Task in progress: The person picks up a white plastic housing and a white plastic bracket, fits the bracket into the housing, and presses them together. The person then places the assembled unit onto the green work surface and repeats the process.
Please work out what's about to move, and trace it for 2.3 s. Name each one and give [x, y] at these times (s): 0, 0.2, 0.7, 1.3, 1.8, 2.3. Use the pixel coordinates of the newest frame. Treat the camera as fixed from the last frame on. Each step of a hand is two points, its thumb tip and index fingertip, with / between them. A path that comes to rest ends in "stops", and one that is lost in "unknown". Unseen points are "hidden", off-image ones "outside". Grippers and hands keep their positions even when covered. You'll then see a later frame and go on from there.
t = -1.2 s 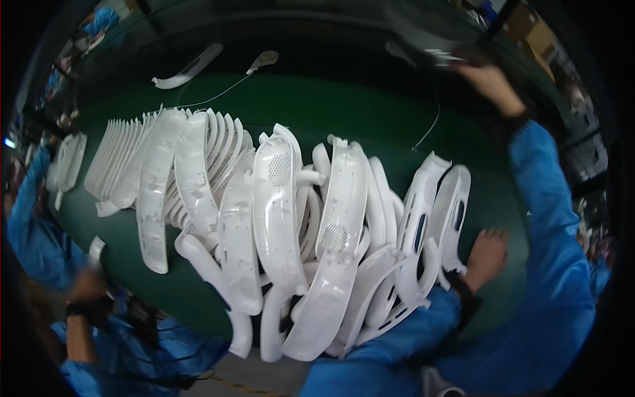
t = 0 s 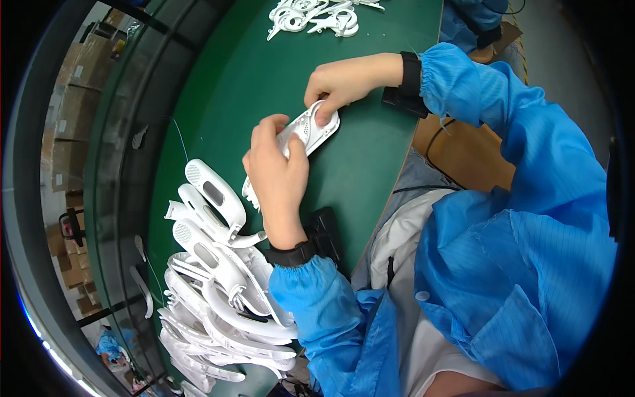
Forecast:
white plastic housing with grille: [296, 142] [297, 143] [292, 142] [296, 148] [293, 146] [190, 89]
left hand: [292, 135]/[280, 118] [305, 140]/[293, 138] [315, 150]/[308, 151] [311, 146]/[283, 128] [303, 150]/[285, 137] [298, 129]/[297, 129]
right hand: [320, 128]/[331, 114] [318, 123]/[333, 117] [330, 128]/[315, 113] [328, 136]/[312, 121] [306, 135]/[314, 115] [213, 76]/[218, 74]

